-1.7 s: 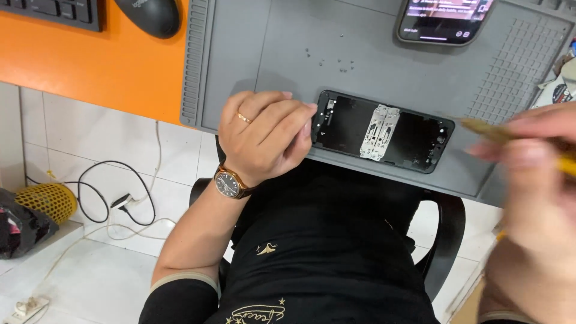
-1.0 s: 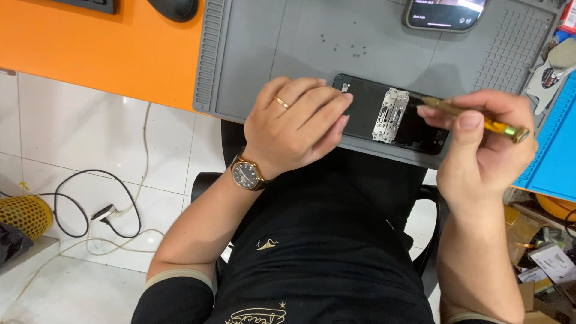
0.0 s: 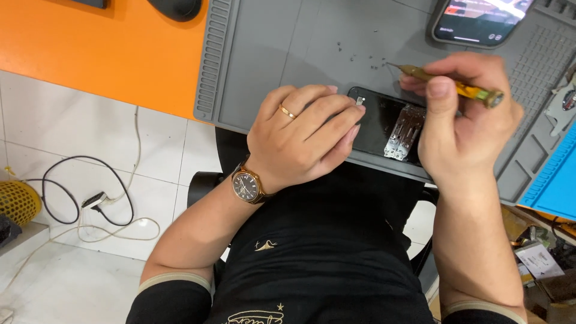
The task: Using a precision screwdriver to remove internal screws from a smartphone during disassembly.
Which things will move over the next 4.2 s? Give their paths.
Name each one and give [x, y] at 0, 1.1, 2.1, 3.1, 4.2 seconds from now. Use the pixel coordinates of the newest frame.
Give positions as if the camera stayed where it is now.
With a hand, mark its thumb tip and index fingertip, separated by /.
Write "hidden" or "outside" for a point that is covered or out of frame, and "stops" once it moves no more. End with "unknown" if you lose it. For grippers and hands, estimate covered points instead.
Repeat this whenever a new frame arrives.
gold and yellow precision screwdriver: [448, 84] [416, 176] [414, 176] [485, 143] [443, 119]
left hand: [353, 120]/[360, 110] [370, 127]/[366, 116] [361, 120]/[361, 127] [374, 131]/[364, 103] [369, 131]/[364, 108]
right hand: [442, 77]/[437, 69] [416, 189]/[404, 169] [414, 187]/[404, 166] [474, 134]/[471, 122] [419, 124]/[487, 146]

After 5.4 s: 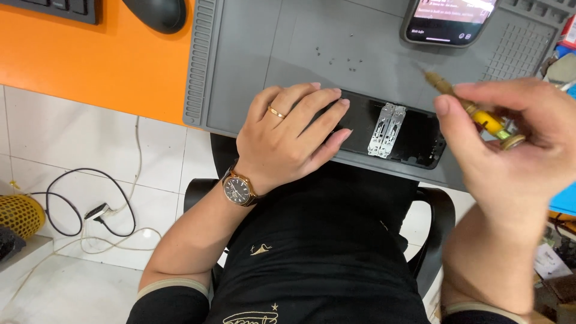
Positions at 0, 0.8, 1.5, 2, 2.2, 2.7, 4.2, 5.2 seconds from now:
gold and yellow precision screwdriver: [472, 110] [421, 80] [406, 143] [403, 150] [405, 152] [405, 153] [408, 157] [405, 159]
left hand: [347, 125]/[342, 104] [345, 124]/[340, 105] [350, 123]/[341, 106] [346, 122]/[342, 122] [346, 123]/[341, 124] [347, 126]/[337, 127] [346, 128]/[341, 126] [345, 130]/[336, 129]
right hand: [442, 90]/[460, 92] [411, 75]/[416, 67] [403, 147]/[396, 128] [396, 155]/[384, 139] [396, 156]/[384, 141] [397, 159]/[384, 142] [406, 163]/[387, 147] [398, 163]/[385, 146]

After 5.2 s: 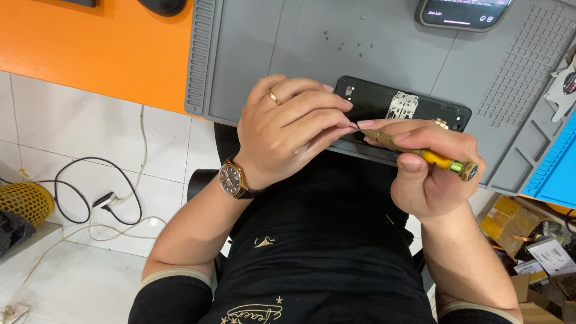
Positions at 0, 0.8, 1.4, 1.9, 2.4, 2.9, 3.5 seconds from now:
gold and yellow precision screwdriver: [418, 151] [416, 150] [447, 135] [466, 112] [461, 107] [423, 101] hidden
left hand: [354, 120]/[345, 119] [355, 119]/[345, 119] [364, 125]/[351, 109] [362, 120]/[350, 103] [365, 125]/[369, 96] [361, 123]/[362, 100] [356, 122]/[359, 100]
right hand: [409, 156]/[395, 138] [403, 154]/[396, 134] [437, 139]/[434, 119] [455, 107]/[457, 99] [441, 107]/[438, 85] [410, 111]/[479, 145] [459, 101]/[465, 137]

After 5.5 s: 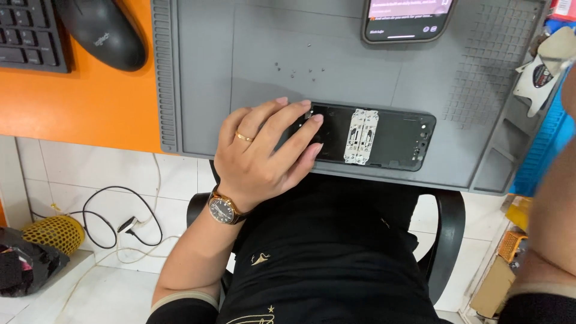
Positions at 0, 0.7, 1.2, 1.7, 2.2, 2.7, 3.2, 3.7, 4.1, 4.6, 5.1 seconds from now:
gold and yellow precision screwdriver: hidden hidden [510, 23] outside [453, 2] outside outside outside outside [495, 12] [473, 14]

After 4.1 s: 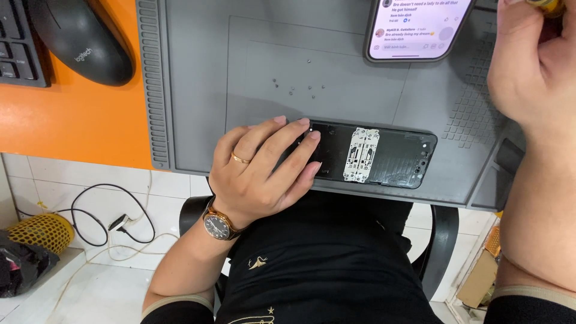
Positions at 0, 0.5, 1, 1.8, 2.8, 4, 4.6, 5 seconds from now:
gold and yellow precision screwdriver: [547, 5] [501, 33] [478, 33] [535, 14] [462, 60] [474, 61] [519, 45] [547, 28]
right hand: outside/[520, 21] [488, 10]/[500, 53] [482, 17]/[475, 39] outside/[511, 30] [475, 49]/[428, 3] [474, 32]/[433, 5] [505, 12]/[506, 47] outside/[514, 23]

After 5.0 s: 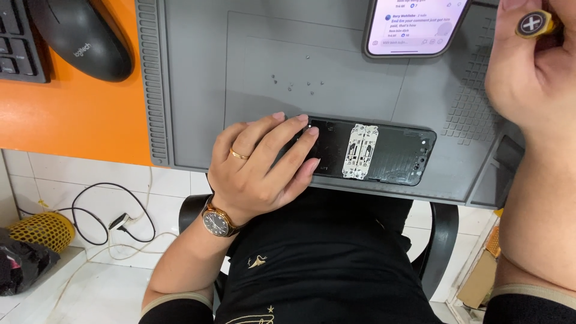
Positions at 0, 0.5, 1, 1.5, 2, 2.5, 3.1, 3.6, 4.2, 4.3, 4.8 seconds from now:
gold and yellow precision screwdriver: [545, 24] [545, 18] [483, 59] [494, 36] [504, 29] [503, 28] [488, 44] [450, 55] [506, 20] [502, 18] [465, 53]
right hand: outside/[513, 20] outside/[516, 28] [474, 28]/[433, 12] [492, 16]/[469, 31] [493, 10]/[493, 42] [489, 4]/[486, 36] [489, 30]/[454, 21] [469, 53]/[414, 1] outside/[486, 27] [489, 0]/[482, 18] [481, 46]/[436, 12]

